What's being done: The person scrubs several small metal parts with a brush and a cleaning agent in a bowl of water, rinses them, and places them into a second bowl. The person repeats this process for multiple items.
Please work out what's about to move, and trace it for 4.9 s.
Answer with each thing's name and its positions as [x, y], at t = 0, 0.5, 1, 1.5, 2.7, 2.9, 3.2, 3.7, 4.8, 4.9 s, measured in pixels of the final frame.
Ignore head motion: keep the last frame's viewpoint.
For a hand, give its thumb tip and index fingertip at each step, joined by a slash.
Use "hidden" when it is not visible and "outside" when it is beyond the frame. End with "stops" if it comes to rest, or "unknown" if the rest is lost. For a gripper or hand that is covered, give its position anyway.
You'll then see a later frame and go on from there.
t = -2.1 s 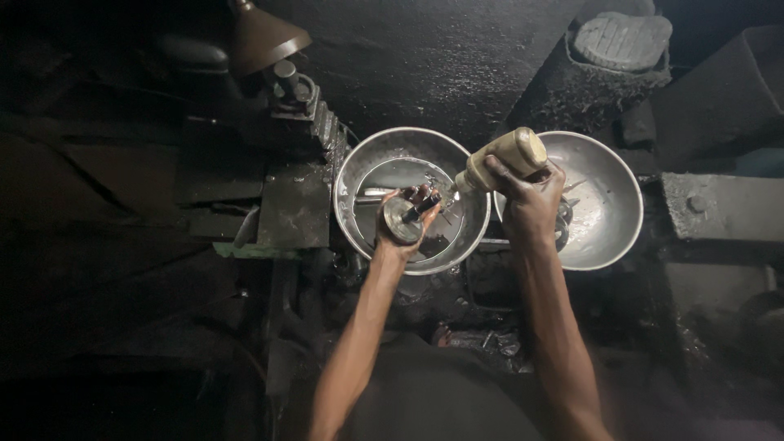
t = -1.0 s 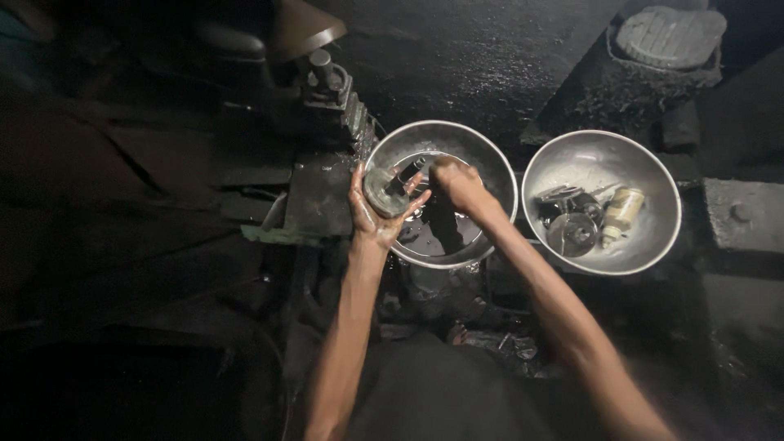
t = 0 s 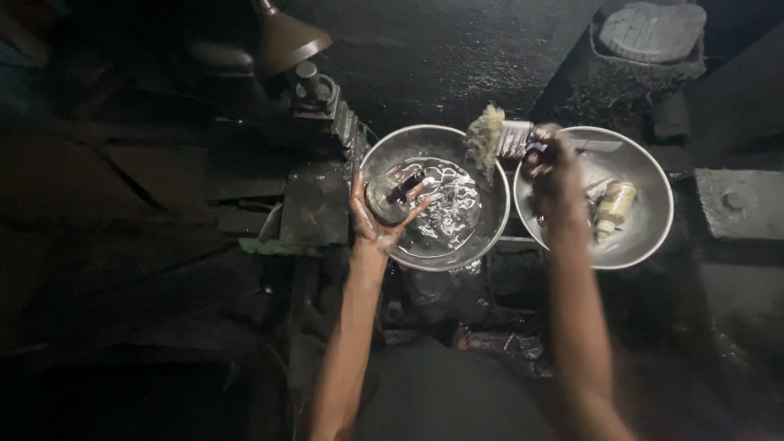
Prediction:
dark-handled paintbrush: [529, 140] [460, 169] [461, 171] [444, 183] [454, 176] [467, 226] [502, 208] [482, 181] [492, 185] [483, 185]
round metal pulley with short hollow shaft: [393, 196] [409, 197] [413, 201] [414, 198] [411, 197] [406, 202] [407, 196] [429, 204] [417, 210] [409, 207]
left hand: [356, 174]/[392, 164] [391, 166]/[413, 165] [397, 174]/[423, 173] [386, 181]/[415, 171] [386, 182]/[407, 172] [378, 182]/[400, 176] [385, 182]/[389, 178] [386, 179]/[433, 170] [408, 198]/[401, 186] [405, 200]/[389, 188]
right hand: [552, 129]/[533, 135] [466, 161]/[461, 155] [462, 164]/[459, 159] [445, 196]/[436, 180] [451, 174]/[453, 170] [463, 218]/[461, 215] [497, 202]/[495, 199] [463, 187]/[463, 181] [485, 185]/[488, 178] [519, 183]/[523, 171]

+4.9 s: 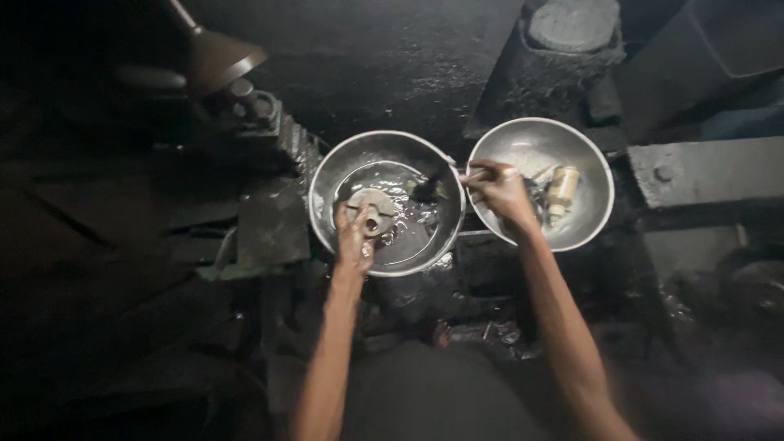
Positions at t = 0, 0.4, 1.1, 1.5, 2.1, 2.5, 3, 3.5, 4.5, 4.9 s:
cream plastic squeeze bottle: [562, 192] [556, 179] [474, 131] [479, 135] [435, 166] [429, 151] [431, 156] [449, 149] [453, 160] [446, 167]
dark-handled paintbrush: [439, 185] [380, 167] stops
round metal pulley with short hollow shaft: [371, 214] [371, 207] [391, 204] [389, 203] [396, 209] [391, 204] [391, 208] [387, 208] [388, 203] [390, 201]
left hand: [365, 208]/[348, 197] [369, 198]/[352, 188] [372, 191]/[372, 183] [367, 188]/[372, 182] [374, 187]/[394, 194] [368, 186]/[390, 181] [363, 196]/[387, 179] [360, 189]/[391, 179] [398, 211]/[374, 187] [400, 210]/[383, 184]
right hand: [473, 178]/[475, 167] [555, 168]/[564, 170] [459, 141]/[480, 124] [464, 145]/[510, 121] [454, 157]/[451, 150] [411, 174]/[431, 145] [416, 181]/[437, 146] [424, 177]/[448, 143] [432, 181]/[456, 147] [425, 185]/[442, 157]

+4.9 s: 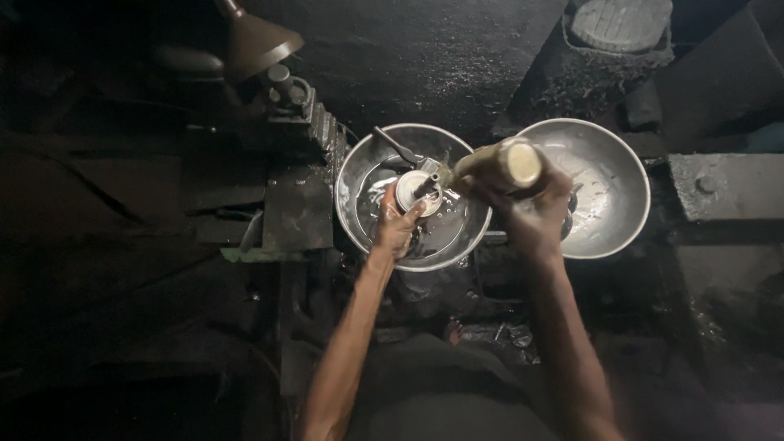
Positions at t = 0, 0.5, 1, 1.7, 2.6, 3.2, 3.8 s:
cream plastic squeeze bottle: [500, 165] [498, 162] [480, 178] [482, 176] [502, 161] [503, 169] [495, 178]
round metal pulley with short hollow shaft: [419, 192] [420, 197] [414, 195] [421, 200] [428, 217] [422, 210] [425, 208]
left hand: [428, 203]/[412, 175] [434, 208]/[418, 182] [430, 213]/[403, 182] [421, 206]/[407, 187] [430, 203]/[428, 195] [435, 202]/[419, 196] [437, 201]/[417, 190]
right hand: [466, 181]/[486, 152] [460, 187]/[482, 156] [452, 194]/[473, 161] [452, 193]/[474, 161] [469, 181]/[488, 152] [471, 187]/[494, 156] [461, 198]/[485, 163]

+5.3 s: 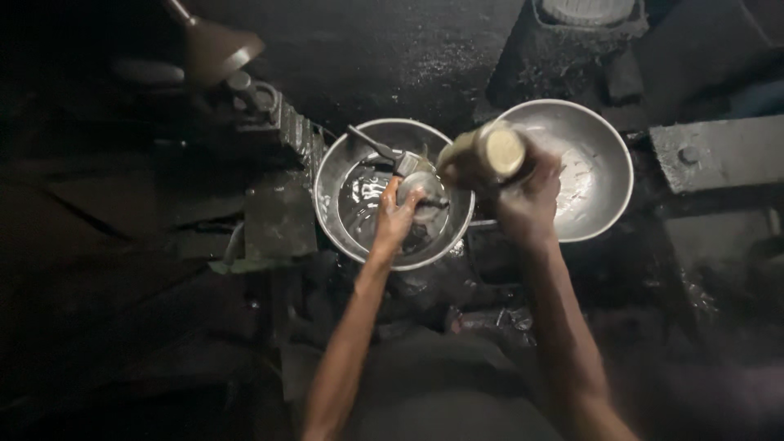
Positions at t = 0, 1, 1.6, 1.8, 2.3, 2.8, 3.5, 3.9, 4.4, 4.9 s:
cream plastic squeeze bottle: [484, 154] [725, 187] [710, 180] [669, 167] [618, 169] [643, 208] [584, 172] [629, 135] [481, 153] [461, 166]
round metal pulley with short hollow shaft: [421, 196] [565, 172] [559, 177] stops
metal disc with long shaft: hidden hidden hidden [534, 178] [497, 109] [433, 180] [400, 201] [405, 188] [410, 184] [413, 190]
left hand: [419, 184]/[415, 181] [556, 177]/[553, 162] [556, 177]/[558, 173] [534, 178]/[523, 167] [481, 106]/[477, 114] [403, 166]/[411, 181] [384, 188]/[412, 180] [386, 171]/[415, 167] [391, 166]/[419, 171] [395, 167]/[421, 169]
right hand: [454, 170]/[487, 131] [679, 189]/[722, 174] [668, 181]/[699, 173] [628, 172]/[656, 163] [591, 165]/[613, 151] [446, 159]/[424, 160] [583, 158]/[587, 150] [633, 139]/[637, 128] [449, 170]/[463, 139] [433, 175]/[445, 150]

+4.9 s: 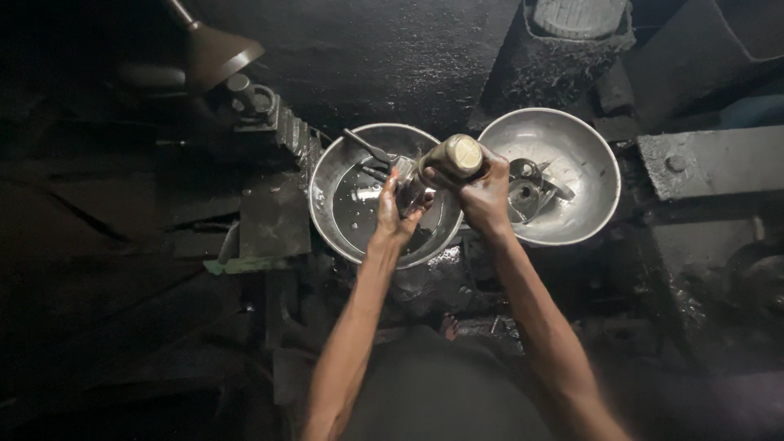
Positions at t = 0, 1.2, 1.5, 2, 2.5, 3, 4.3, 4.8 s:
cream plastic squeeze bottle: [450, 162] [559, 162] stops
dark-handled paintbrush: [381, 156] [381, 156] [374, 150] [465, 134] [474, 154] [460, 161] [433, 189] [432, 165]
metal disc with long shaft: [409, 194] [379, 192] [372, 195] [373, 191] [361, 191] [360, 183] [373, 201] [384, 205]
left hand: [392, 171]/[417, 173] [363, 179]/[377, 179] [356, 183]/[372, 181] [348, 184]/[377, 171] [339, 182]/[367, 169] [338, 177]/[365, 163] [355, 190]/[387, 175] [362, 185]/[398, 174]
right hand: [425, 174]/[437, 151] [497, 147]/[507, 122] [389, 156]/[399, 145] [463, 137]/[462, 134] [480, 148]/[474, 148] [470, 149]/[465, 149] [426, 183]/[425, 172] [416, 172]/[416, 163]

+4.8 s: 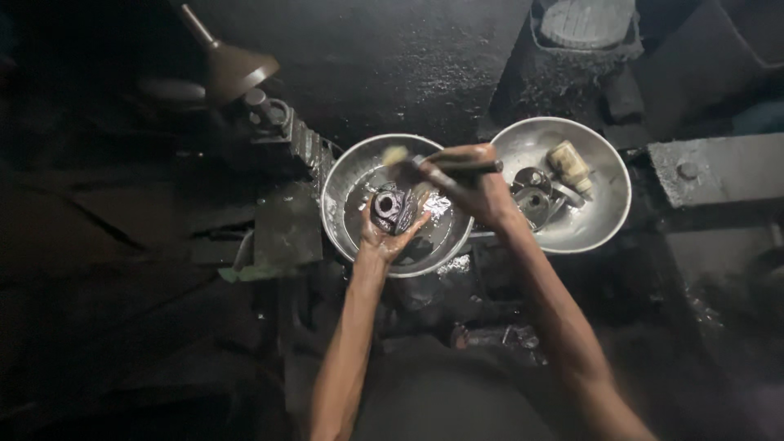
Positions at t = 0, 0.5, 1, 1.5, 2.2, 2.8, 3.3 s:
dark-handled paintbrush: [439, 165] [434, 183] [443, 185] [428, 193] [436, 188] [453, 184] [443, 211]
left hand: [370, 189]/[405, 177] [365, 186]/[394, 174] [361, 194]/[390, 180] [375, 193]/[403, 181] [368, 192]/[398, 182] [369, 186]/[379, 173] [370, 193]/[383, 174]
right hand: [423, 174]/[423, 165] [418, 196]/[419, 182] [428, 198]/[423, 197] [420, 209]/[417, 196] [445, 187]/[442, 180] [441, 200]/[440, 184] [445, 209]/[439, 198]

